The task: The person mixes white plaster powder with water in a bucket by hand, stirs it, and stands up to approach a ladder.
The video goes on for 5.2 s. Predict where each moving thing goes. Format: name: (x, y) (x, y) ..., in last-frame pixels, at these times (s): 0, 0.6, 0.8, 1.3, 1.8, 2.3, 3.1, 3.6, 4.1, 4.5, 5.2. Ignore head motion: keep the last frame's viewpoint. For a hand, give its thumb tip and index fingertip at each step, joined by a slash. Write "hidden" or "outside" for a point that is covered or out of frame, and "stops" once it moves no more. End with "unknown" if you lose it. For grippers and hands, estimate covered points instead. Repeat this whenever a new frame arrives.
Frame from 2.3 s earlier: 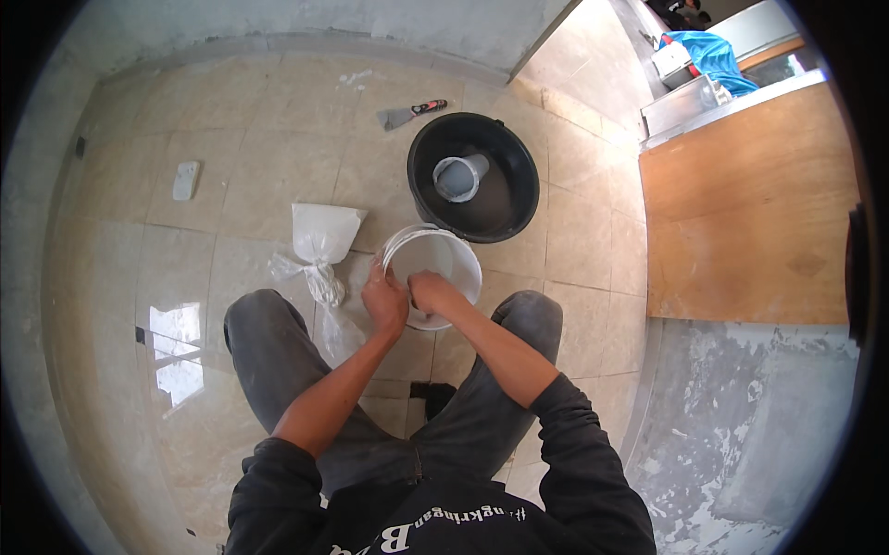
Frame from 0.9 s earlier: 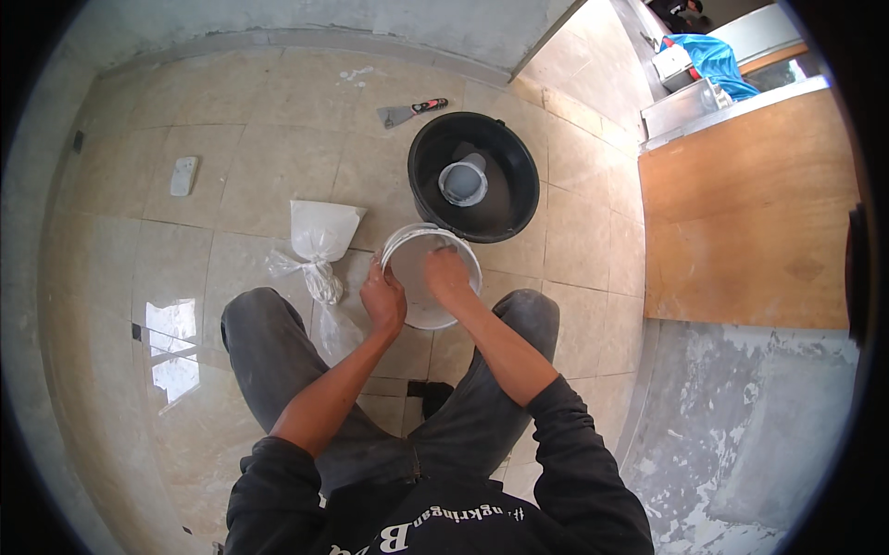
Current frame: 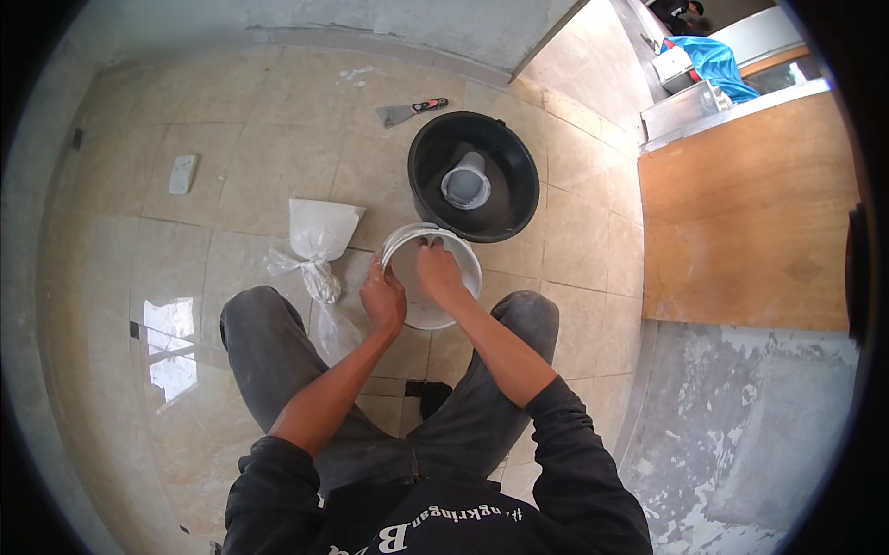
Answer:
small pale-handled mixing scraper: (432, 243) (438, 253) (428, 258) (405, 269) (405, 272) (405, 274) (440, 257) (428, 253) (440, 254) (446, 252) hidden
right hand: (421, 265)/(421, 251) (432, 270)/(434, 264) (431, 286)/(434, 283) (415, 281)/(409, 265) (430, 289)/(431, 289) (416, 285)/(411, 270) (429, 278)/(432, 269) (418, 278)/(421, 269) (430, 277)/(431, 274) (433, 277)/(434, 270) (426, 299)/(428, 296)

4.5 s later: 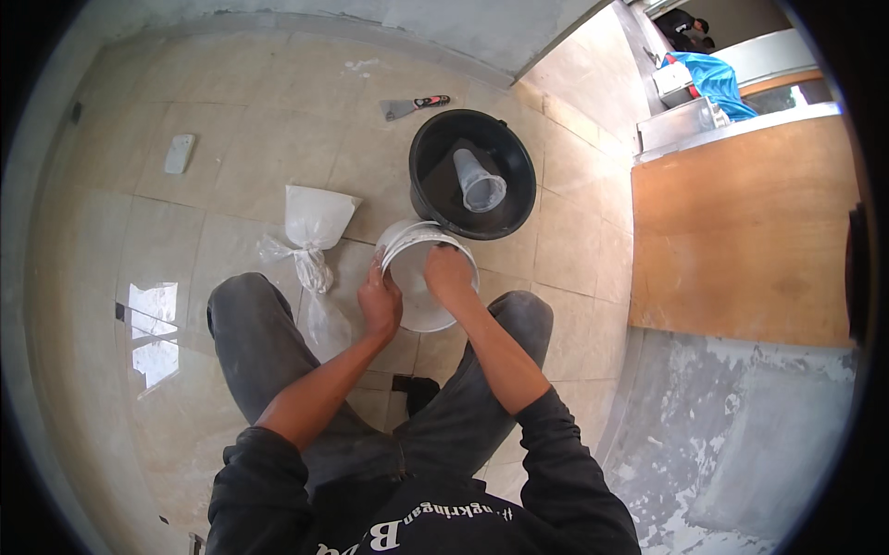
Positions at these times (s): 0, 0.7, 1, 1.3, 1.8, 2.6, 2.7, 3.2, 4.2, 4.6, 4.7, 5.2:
small pale-handled mixing scraper: (442, 247) hidden hidden hidden hidden hidden hidden (422, 293) (424, 316) (432, 311) (434, 310) hidden
right hand: (428, 271)/(429, 265) (419, 293)/(421, 290) (425, 263)/(425, 255) (422, 289)/(423, 285) (423, 294)/(423, 287) (411, 286)/(408, 281) (427, 269)/(426, 260) (421, 273)/(423, 266) (415, 294)/(414, 286) (436, 282)/(437, 274) (426, 291)/(427, 285) (438, 278)/(442, 275)

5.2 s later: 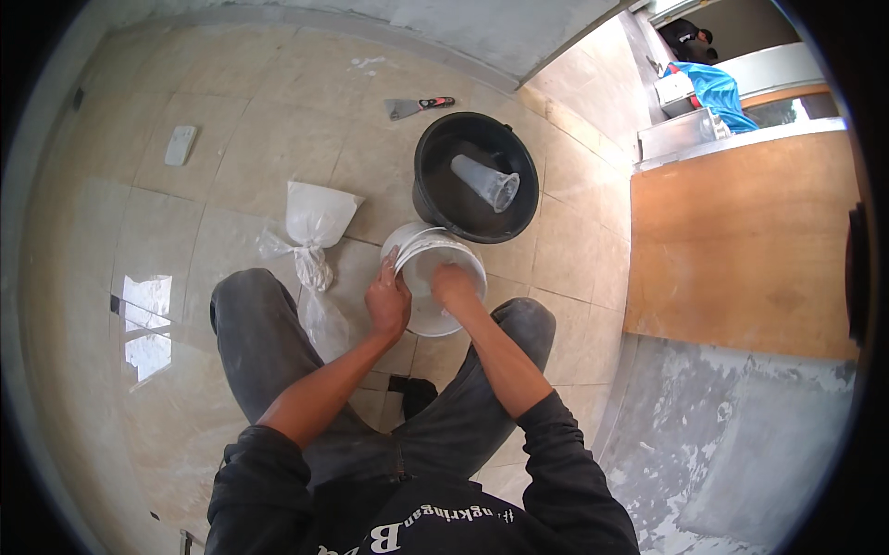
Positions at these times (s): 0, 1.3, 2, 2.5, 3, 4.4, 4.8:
small pale-handled mixing scraper: hidden hidden (416, 275) (444, 282) (425, 280) (434, 276) (431, 287)
left hand: (396, 275)/(394, 247) (398, 276)/(397, 249) (394, 282)/(394, 256) (393, 290)/(393, 261) (390, 288)/(388, 263) (397, 289)/(398, 265) (396, 291)/(396, 268)
right hand: (435, 281)/(438, 278) (435, 284)/(436, 280) (412, 287)/(413, 276) (437, 300)/(443, 283) (425, 303)/(426, 273) (426, 287)/(436, 269) (438, 282)/(437, 275)

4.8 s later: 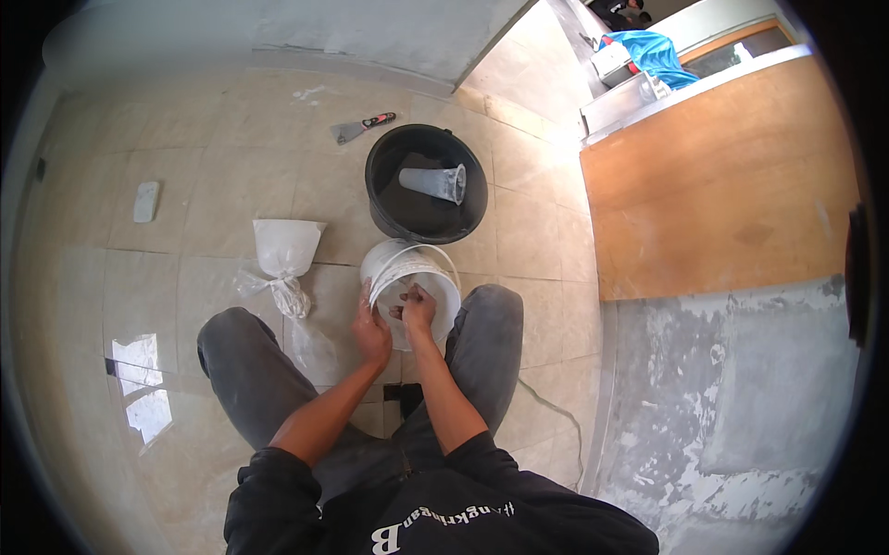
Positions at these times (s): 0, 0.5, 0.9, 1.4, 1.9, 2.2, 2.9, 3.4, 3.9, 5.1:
white plastic bucket: (411, 293) (412, 291) (414, 292) (413, 294) (415, 294) (413, 294) (393, 290) (369, 276) stops
small pale-handled mixing scraper: (407, 294) (417, 287) (397, 286) (429, 281) (420, 297) (413, 297) (379, 296) (366, 319) (389, 302) (373, 311)
left hand: (374, 303)/(369, 281) (375, 302)/(371, 279) (376, 301)/(371, 279) (375, 300)/(372, 279) (376, 301)/(372, 280) (373, 302)/(367, 284) (350, 312)/(346, 293) (331, 309)/(322, 286) (339, 313)/(324, 280) (347, 322)/(335, 284)
right hand: (412, 288)/(410, 282) (416, 284)/(419, 274) (393, 302)/(395, 280) (420, 295)/(426, 283) (415, 307)/(421, 300) (411, 308)/(416, 298) (384, 309)/(371, 286) (402, 329)/(381, 317) (408, 319)/(401, 313) (386, 322)/(377, 321)

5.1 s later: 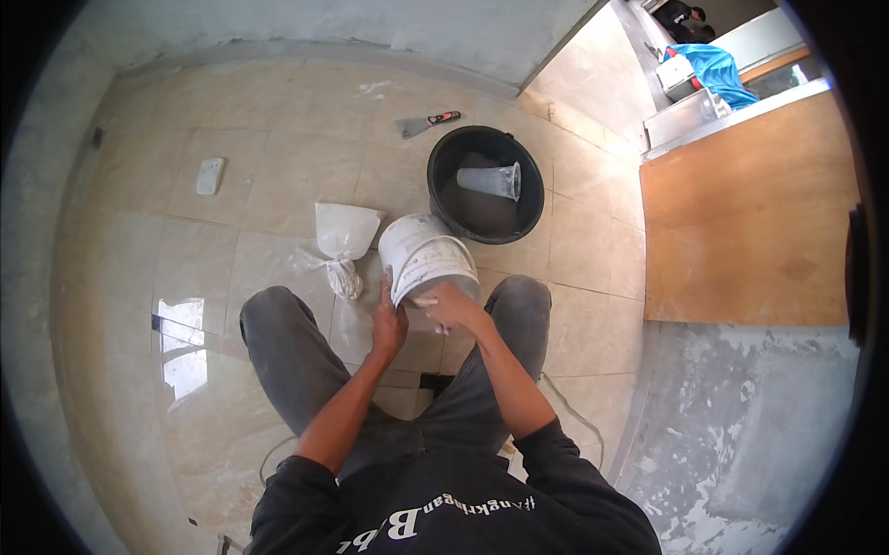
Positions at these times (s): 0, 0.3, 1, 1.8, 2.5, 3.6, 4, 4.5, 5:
white plastic bucket: (428, 264) (429, 267) (429, 267) (427, 275) (404, 308) hidden hidden hidden hidden
small pale-handled mixing scraper: (422, 300) (438, 295) (429, 317) (427, 268) hidden hidden hidden hidden hidden
left hand: (396, 307)/(390, 270) (394, 305)/(387, 267) (394, 301)/(386, 265) (392, 302)/(383, 267) (328, 411)/(266, 310) unknown
right hand: (433, 311)/(425, 310) (448, 302)/(445, 298) (446, 327)/(444, 325) (428, 286)/(428, 277) (375, 322)/(368, 289) unknown

